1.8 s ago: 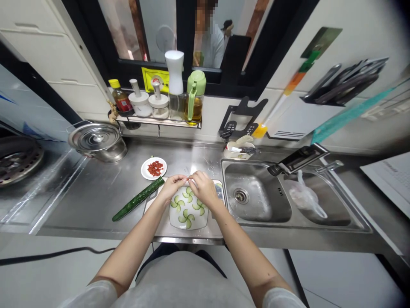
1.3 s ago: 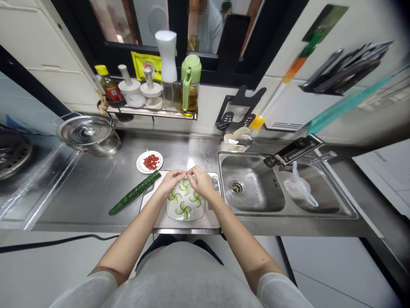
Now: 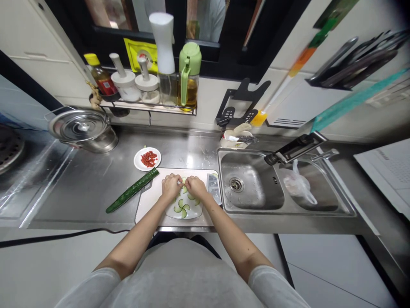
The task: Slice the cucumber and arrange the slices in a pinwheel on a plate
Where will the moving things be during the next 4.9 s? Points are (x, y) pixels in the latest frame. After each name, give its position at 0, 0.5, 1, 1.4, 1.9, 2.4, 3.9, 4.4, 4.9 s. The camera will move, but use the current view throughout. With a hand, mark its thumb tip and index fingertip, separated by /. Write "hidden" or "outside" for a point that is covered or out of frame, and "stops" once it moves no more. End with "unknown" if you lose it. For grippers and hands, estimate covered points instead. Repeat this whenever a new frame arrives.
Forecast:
left hand: (182, 183)/(181, 182) (182, 183)/(180, 182) (181, 183)/(180, 182) (181, 184)/(180, 182) (182, 183)/(180, 182) (182, 183)/(180, 182) (140, 166)/(139, 166) (147, 155)/(150, 156) (146, 158)/(149, 158)
right hand: (187, 183)/(186, 184) (186, 183)/(186, 184) (188, 182)/(187, 183) (186, 186)/(186, 186) (186, 183)/(186, 184) (187, 182)/(186, 183) (207, 187)/(206, 190) (206, 190)/(205, 190) (207, 191)/(206, 191)

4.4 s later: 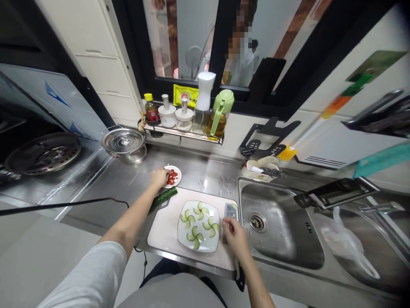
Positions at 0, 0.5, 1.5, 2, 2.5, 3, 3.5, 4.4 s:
small red chili slice: hidden hidden hidden (163, 174) (180, 177) (205, 203) (206, 210) (211, 218)
left hand: (168, 174)/(171, 175) (167, 176)/(169, 176) (167, 176)/(168, 178) (163, 175)/(165, 175) (182, 179)/(178, 175) (205, 206)/(204, 198) (204, 213)/(204, 206) (211, 221)/(209, 220)
right hand: (224, 222)/(222, 222) (224, 224)/(223, 224) (224, 227)/(222, 228) (225, 229)/(223, 230) (221, 221)/(219, 221) (211, 204)/(208, 204) (210, 211)/(209, 210) (215, 220)/(213, 218)

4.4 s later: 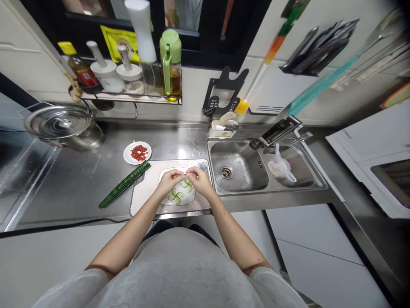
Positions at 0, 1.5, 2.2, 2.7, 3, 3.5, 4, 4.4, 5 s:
small red chili slice: (185, 174) (187, 183) (188, 182) (188, 182) (188, 182) (188, 181) (189, 184) (189, 184) hidden
left hand: (185, 176)/(184, 176) (185, 182)/(184, 181) (186, 182)/(185, 182) (186, 183)/(184, 182) (185, 182)/(184, 182) (185, 182)/(184, 181) (187, 177)/(185, 178) (179, 190)/(178, 194) (175, 181)/(183, 183)
right hand: (188, 174)/(187, 174) (192, 183)/(191, 184) (191, 183)/(191, 184) (191, 183)/(192, 183) (191, 182)/(192, 182) (191, 182)/(192, 182) (193, 178)/(194, 179) (202, 181)/(201, 183) (181, 198)/(180, 198)

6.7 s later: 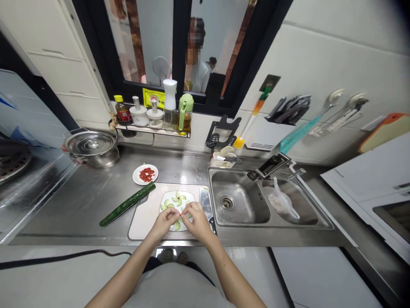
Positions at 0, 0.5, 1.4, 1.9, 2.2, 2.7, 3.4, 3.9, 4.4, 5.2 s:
left hand: (181, 213)/(178, 215) (176, 213)/(175, 212) (171, 217)/(170, 217) (172, 217)/(172, 218) (172, 217)/(171, 217) (173, 217)/(172, 217) (167, 214)/(166, 215) (150, 202)/(149, 201) (138, 181)/(137, 181) (146, 173)/(148, 174)
right hand: (183, 214)/(182, 216) (181, 213)/(180, 215) (177, 218)/(178, 220) (178, 217)/(179, 220) (178, 218)/(179, 220) (178, 217)/(179, 219) (189, 207)/(189, 204) (207, 204)/(206, 202) (199, 203)/(199, 202) (199, 200)/(199, 200)

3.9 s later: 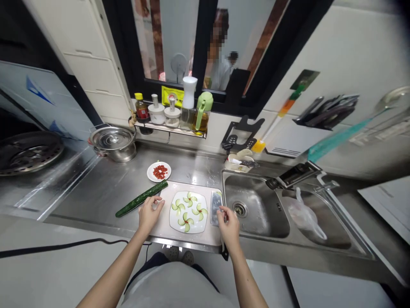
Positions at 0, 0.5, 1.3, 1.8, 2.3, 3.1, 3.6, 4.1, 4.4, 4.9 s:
small red chili slice: hidden hidden hidden hidden (154, 172) (156, 171) (178, 181) (183, 191) (181, 196) (177, 203)
left hand: (162, 201)/(161, 200) (151, 179)/(150, 178) (159, 172)/(161, 172) (158, 173)/(159, 171) (157, 173)/(157, 172) (160, 171)/(159, 170) (178, 185)/(179, 180) (180, 195)/(184, 187) (178, 194)/(181, 188) (171, 199)/(171, 195)
right hand: (219, 211)/(219, 208) (211, 208)/(211, 207) (211, 205)/(211, 205) (208, 205)/(207, 205) (207, 209)/(206, 208) (206, 210)/(205, 210) (191, 191)/(189, 191) (184, 196)/(184, 198) (184, 197)/(183, 199) (181, 203)/(179, 205)

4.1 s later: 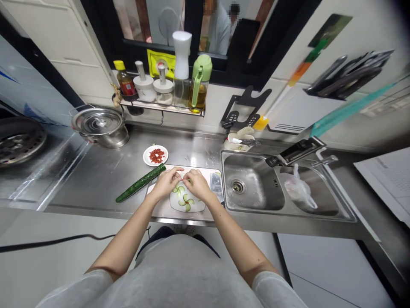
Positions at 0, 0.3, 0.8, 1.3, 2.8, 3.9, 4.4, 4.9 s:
small red chili slice: (182, 175) (181, 179) (177, 186) stops
left hand: (179, 178)/(184, 171) (177, 177)/(180, 171) (171, 183)/(171, 179) (175, 187)/(174, 183) stops
right hand: (184, 179)/(184, 181) (184, 180)/(183, 182) (181, 186)/(180, 188) stops

